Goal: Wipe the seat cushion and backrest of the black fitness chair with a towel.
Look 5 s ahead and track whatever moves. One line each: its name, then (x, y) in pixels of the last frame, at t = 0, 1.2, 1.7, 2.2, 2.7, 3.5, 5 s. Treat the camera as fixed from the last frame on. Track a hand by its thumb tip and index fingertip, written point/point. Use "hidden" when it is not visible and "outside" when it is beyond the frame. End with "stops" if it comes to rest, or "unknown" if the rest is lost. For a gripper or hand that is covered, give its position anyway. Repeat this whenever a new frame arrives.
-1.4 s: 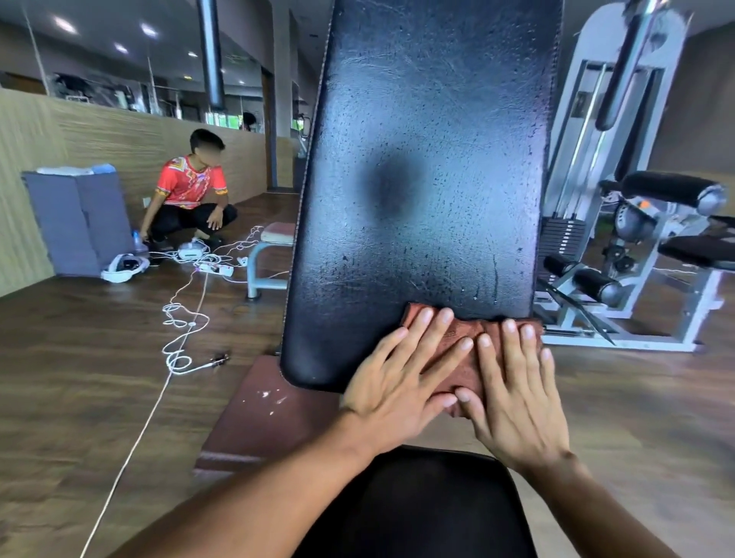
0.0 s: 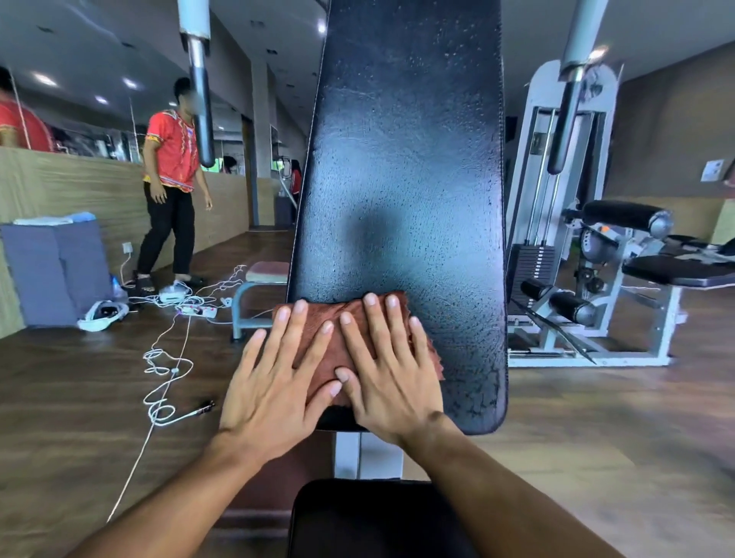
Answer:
reddish-brown towel: (350, 345) (445, 246) (350, 225) (430, 157) (407, 99) (413, 1) (410, 4)
left hand: (333, 377)/(318, 319) (439, 267)/(433, 208) (343, 246)/(329, 190) (429, 176)/(421, 114) (399, 120)/(389, 57) (406, 11)/outside (404, 15)/outside
right hand: (344, 364)/(352, 310) (457, 256)/(475, 205) (361, 235)/(370, 185) (444, 169)/(462, 115) (415, 105)/(430, 51) (426, 5)/outside (422, 6)/outside

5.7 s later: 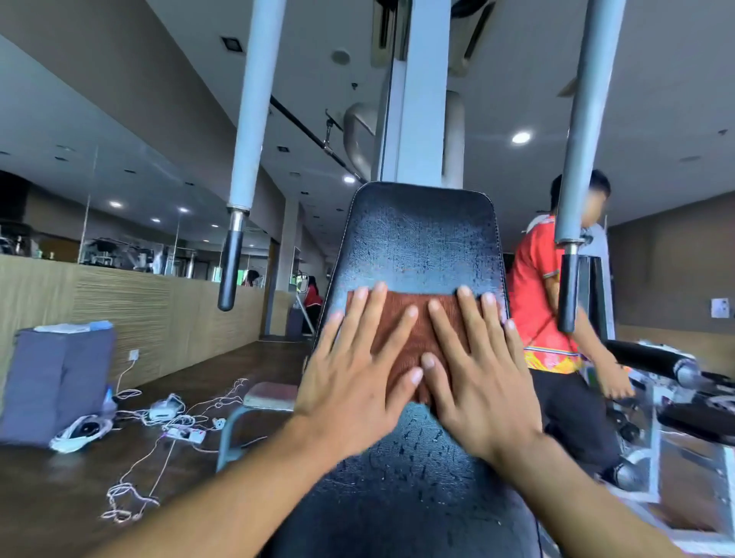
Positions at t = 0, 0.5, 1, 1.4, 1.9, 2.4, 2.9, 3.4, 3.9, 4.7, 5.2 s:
reddish-brown towel: (418, 343) (399, 312) (362, 487) (440, 366) (457, 502) (399, 447) outside outside (472, 554) (441, 540) (421, 533)
left hand: (413, 368)/(404, 308) (384, 334)/(385, 275) (359, 531)/(347, 448) (438, 396)/(428, 326) (450, 547)/(451, 462) (380, 478)/(382, 400) outside/(334, 534) outside/(405, 541) outside/(454, 498) outside/(419, 485) outside/(397, 487)
right hand: (432, 359)/(439, 308) (401, 329)/(416, 279) (377, 511)/(379, 440) (454, 382)/(461, 325) (471, 529)/(486, 459) (404, 461)/(422, 396) outside/(369, 530) outside/(436, 537) outside/(498, 502) outside/(468, 483) outside/(422, 498)

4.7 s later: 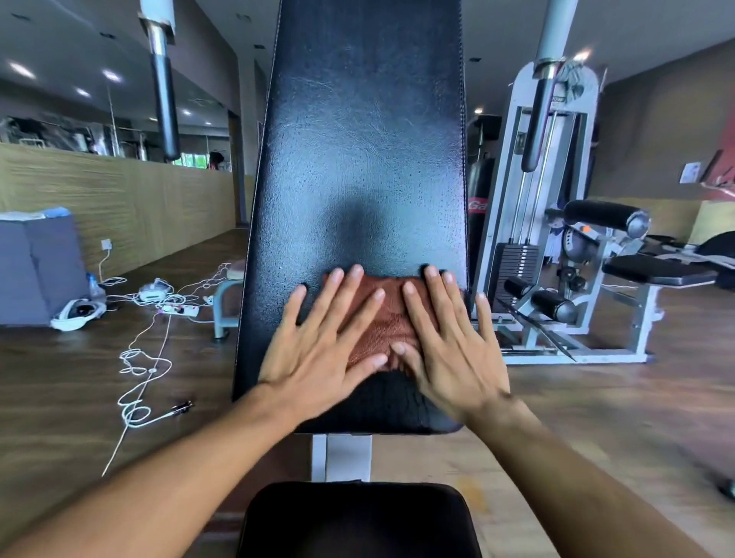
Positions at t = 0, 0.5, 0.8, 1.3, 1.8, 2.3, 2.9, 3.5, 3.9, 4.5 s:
reddish-brown towel: (388, 322) (372, 317) (377, 329) (394, 277) (411, 251) (405, 371) (393, 302) (413, 261) (412, 288) (413, 292)
left hand: (376, 351)/(370, 284) (360, 356)/(351, 288) (323, 343)/(304, 274) (326, 287)/(313, 224) (316, 226)/(303, 170) (315, 225)/(304, 170) (309, 224)/(303, 170) (305, 224)/(299, 173) (311, 227)/(303, 174) (311, 226)/(302, 172)
right hand: (399, 337)/(413, 281) (382, 353)/(372, 292) (337, 340)/(356, 288) (345, 287)/(355, 231) (367, 264)/(383, 208) (358, 390)/(367, 331) (340, 323)/(350, 266) (372, 270)/(388, 217) (378, 290)/(396, 246) (384, 296)/(399, 253)

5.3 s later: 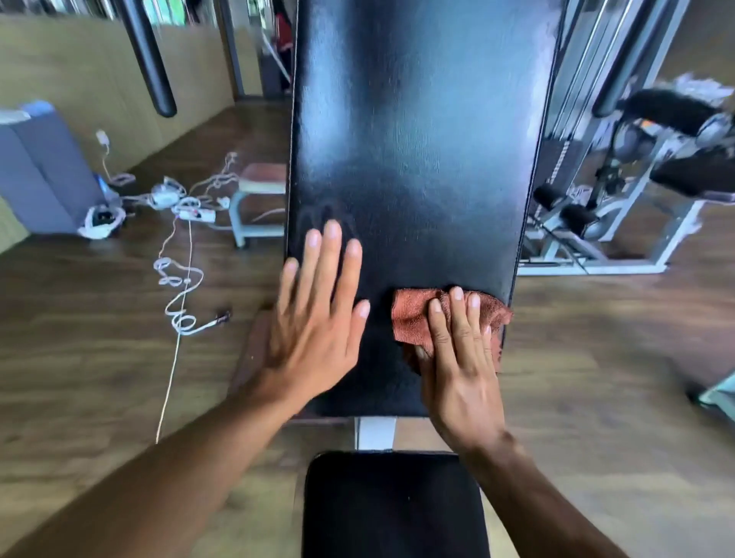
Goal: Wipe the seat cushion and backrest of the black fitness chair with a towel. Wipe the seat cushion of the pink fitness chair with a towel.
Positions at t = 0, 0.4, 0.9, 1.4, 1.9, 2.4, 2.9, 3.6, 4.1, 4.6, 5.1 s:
reddish-brown towel: (448, 326) (426, 444) outside outside outside outside (36, 123) (170, 102) (248, 111) (303, 163) (303, 167)
left hand: (360, 300)/(347, 242) outside/(308, 465) outside outside outside outside outside/(4, 129) (145, 103)/(156, 108) (227, 108)/(233, 111) (286, 160)/(290, 163) (290, 168)/(294, 162)
right hand: (426, 338)/(440, 298) (412, 485)/(419, 431) outside outside outside outside (15, 114)/(46, 131) (159, 96)/(178, 109) (239, 105)/(252, 116) (294, 160)/(304, 166) (292, 166)/(304, 163)

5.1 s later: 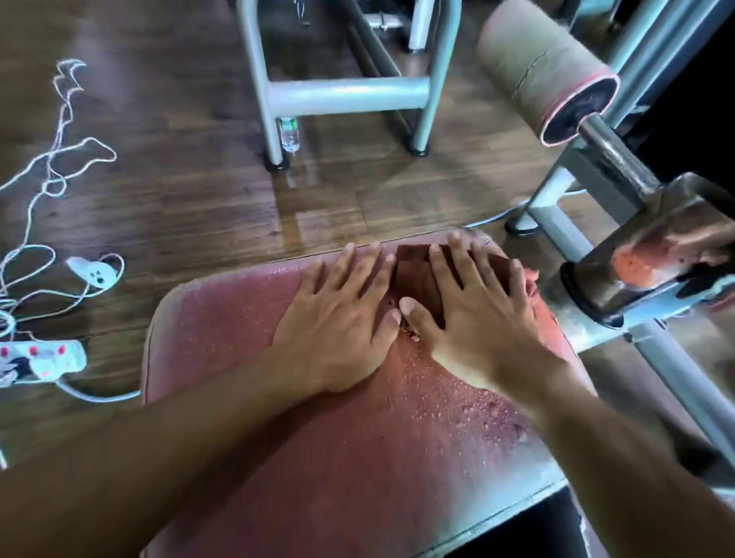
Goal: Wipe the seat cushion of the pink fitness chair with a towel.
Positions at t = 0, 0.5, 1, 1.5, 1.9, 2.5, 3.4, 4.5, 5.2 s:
reddish-brown towel: (459, 292) (468, 297) (459, 262) (469, 270) (476, 313) (492, 358) (513, 405) (450, 366) (421, 284)
left hand: (398, 308)/(390, 248) (396, 306)/(392, 247) (391, 301)/(389, 248) (391, 303)/(389, 250) (390, 303)/(389, 249) (396, 308)/(388, 251) (392, 309)/(380, 253) (336, 325)/(317, 260) (332, 320)/(317, 259)
right hand: (406, 295)/(434, 242) (425, 298)/(432, 245) (421, 246)/(436, 216) (430, 264)/(442, 225) (439, 311)/(444, 257) (449, 356)/(456, 293) (464, 405)/(481, 340) (388, 365)/(397, 298) (372, 274)/(378, 232)

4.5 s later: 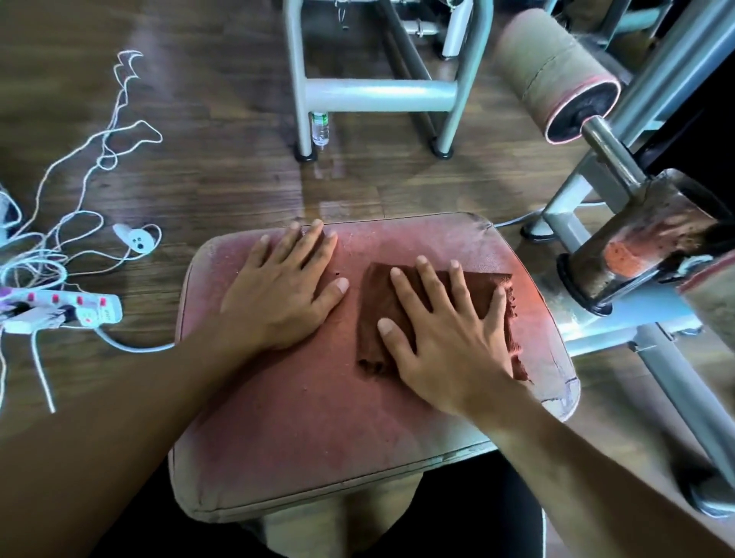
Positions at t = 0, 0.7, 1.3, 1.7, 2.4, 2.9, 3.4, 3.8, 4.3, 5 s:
reddish-brown towel: (439, 323) (423, 257) (438, 330) (449, 363) (408, 338) (382, 301) (374, 241) (376, 313) (372, 379) (303, 391)
left hand: (343, 278)/(333, 226) (341, 275)/(333, 225) (337, 272)/(332, 224) (337, 273)/(330, 225) (303, 267)/(300, 223) (293, 266)/(291, 225) (287, 263)/(291, 227) (286, 263)/(290, 226) (288, 268)/(290, 229) (281, 262)/(290, 233)
right hand: (385, 316)/(399, 263) (380, 243)/(390, 209) (395, 327)/(405, 273) (404, 366)/(419, 311) (350, 329)/(374, 273) (333, 296)/(347, 244) (325, 225)/(339, 204) (328, 313)/(334, 261) (316, 378)/(330, 313) (232, 384)/(274, 315)

